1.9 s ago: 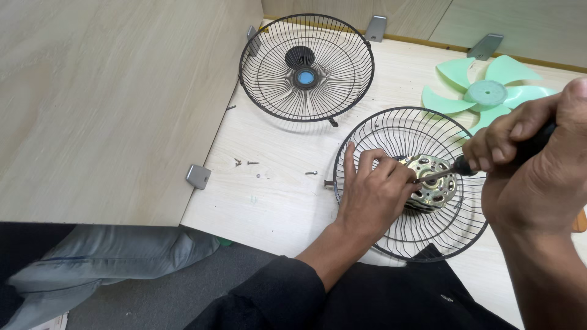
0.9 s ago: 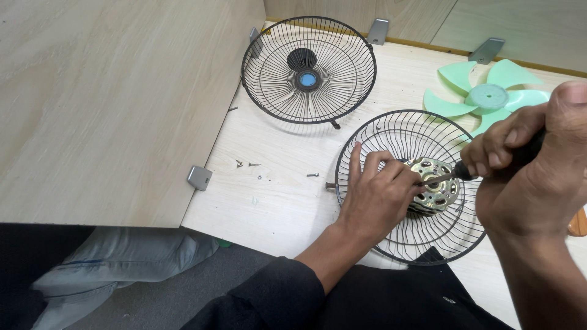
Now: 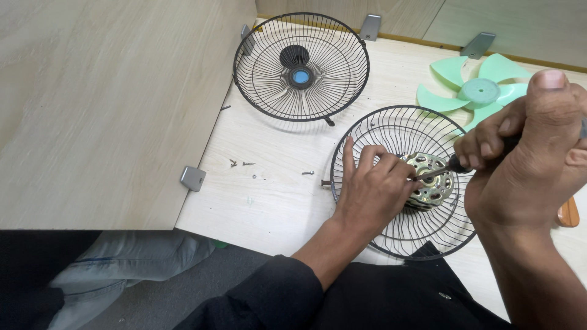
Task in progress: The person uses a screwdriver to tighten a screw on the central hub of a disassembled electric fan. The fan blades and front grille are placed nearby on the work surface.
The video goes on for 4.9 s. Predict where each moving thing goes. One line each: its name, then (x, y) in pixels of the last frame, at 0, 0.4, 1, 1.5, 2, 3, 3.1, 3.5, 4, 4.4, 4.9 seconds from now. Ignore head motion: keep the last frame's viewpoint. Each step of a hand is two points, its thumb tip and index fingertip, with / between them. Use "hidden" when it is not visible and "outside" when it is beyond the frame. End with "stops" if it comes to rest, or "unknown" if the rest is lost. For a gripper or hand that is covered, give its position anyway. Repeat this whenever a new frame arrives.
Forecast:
black and red screwdriver: (477, 157) (481, 153) (486, 152) (467, 144) (480, 147) (480, 150) (481, 153) (479, 147) stops
left hand: (421, 187)/(408, 174) (409, 183)/(416, 174) (420, 185)/(409, 172) (411, 186)/(418, 171) (417, 193)/(405, 177) (415, 188)/(416, 177) (422, 194)/(414, 174) (414, 185)/(416, 175) (426, 193)/(418, 173) (417, 184)/(416, 176) (419, 185)/(421, 169)
right hand: (543, 94)/(505, 148) (536, 83)/(500, 123) (586, 100)/(524, 146) (509, 72)/(472, 135) (566, 97)/(511, 141) (558, 84)/(518, 144) (559, 99)/(513, 151) (542, 78)/(497, 123) (557, 86)/(512, 144) (556, 72)/(505, 119) (553, 74)/(515, 137)

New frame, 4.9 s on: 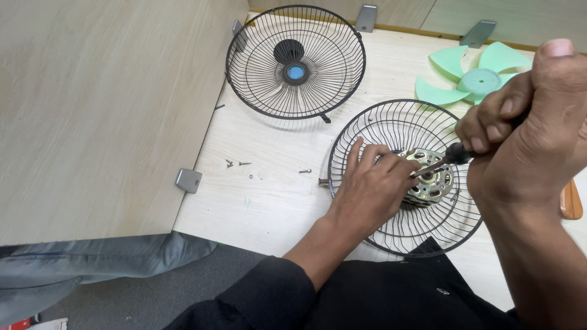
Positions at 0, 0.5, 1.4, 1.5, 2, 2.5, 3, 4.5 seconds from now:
left hand: (415, 183)/(417, 166) (409, 181)/(413, 172) (415, 187)/(412, 178) (411, 186)/(413, 177) (415, 187)/(415, 175) (415, 185)/(414, 175) (412, 188)/(415, 176) (416, 188)/(407, 176)
right hand: (549, 68)/(511, 134) (524, 66)/(497, 120) (543, 73)/(497, 121) (523, 80)/(493, 118) (546, 62)/(514, 133) (564, 66)/(511, 110) (516, 82)/(504, 144) (557, 85)/(505, 129)

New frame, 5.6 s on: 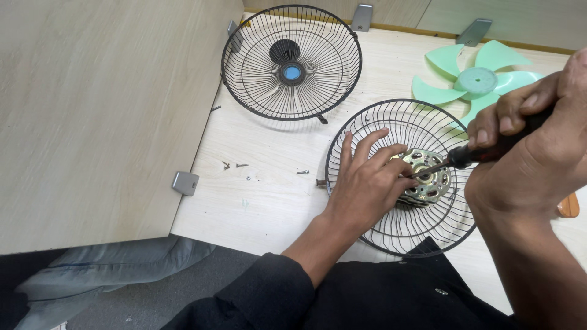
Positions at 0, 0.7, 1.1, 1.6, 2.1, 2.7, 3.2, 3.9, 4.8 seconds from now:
black and red screwdriver: (482, 149) (474, 140) (472, 134) (468, 142) (471, 136) (474, 141) (467, 135) (466, 149) (466, 144)
right hand: (570, 94)/(522, 134) (543, 58)/(506, 126) (538, 58)/(491, 101) (525, 73)/(490, 139) (524, 53)/(493, 107) (547, 79)/(499, 138) (509, 56)/(480, 104) (524, 75)/(497, 140) (516, 78)/(485, 139)

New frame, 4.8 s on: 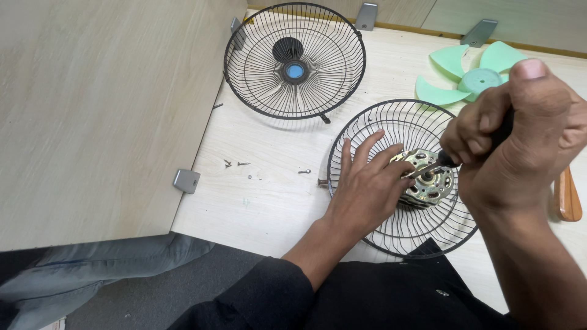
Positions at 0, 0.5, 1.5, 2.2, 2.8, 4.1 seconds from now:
black and red screwdriver: (471, 146) (473, 141) (469, 131) (486, 158) (481, 140) (488, 134)
right hand: (523, 80)/(490, 141) (545, 81)/(495, 111) (478, 124)/(500, 81) (478, 147)/(492, 97) (471, 146)/(478, 117) (475, 131)/(531, 107)

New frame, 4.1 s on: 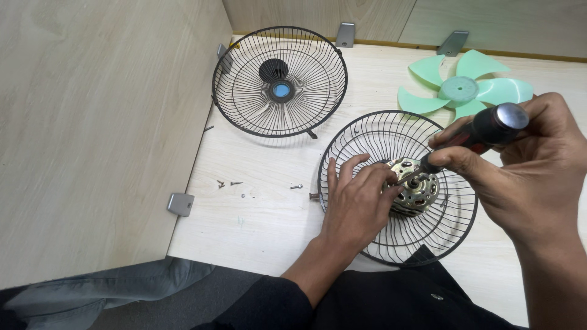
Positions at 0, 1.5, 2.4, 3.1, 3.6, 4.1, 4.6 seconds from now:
black and red screwdriver: (455, 147) (451, 149) (450, 157) (459, 158) (444, 146) (451, 142) (443, 141)
right hand: (443, 144)/(489, 121) (459, 143)/(482, 95) (454, 155)/(450, 104) (460, 138)/(471, 87) (446, 152)/(453, 98) (442, 137)/(484, 95) (448, 139)/(464, 97)

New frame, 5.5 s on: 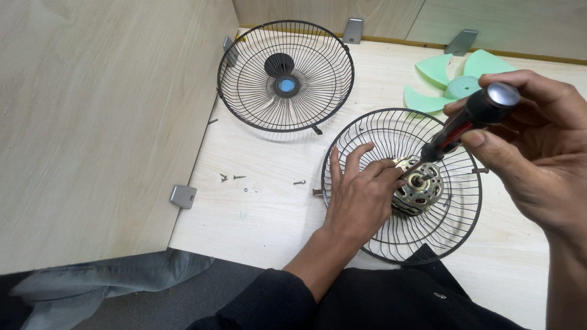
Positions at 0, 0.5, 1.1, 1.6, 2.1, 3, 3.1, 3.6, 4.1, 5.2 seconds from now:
black and red screwdriver: (452, 134) (452, 138) (462, 146) (456, 136) (454, 133) (457, 142) (458, 140) (455, 139) (459, 136) (458, 133)
right hand: (466, 130)/(485, 79) (455, 137)/(497, 85) (483, 142)/(492, 77) (470, 132)/(490, 77) (457, 138)/(494, 72) (469, 137)/(490, 90) (470, 135)/(493, 92) (453, 141)/(500, 91) (475, 135)/(489, 82) (478, 134)/(494, 76)

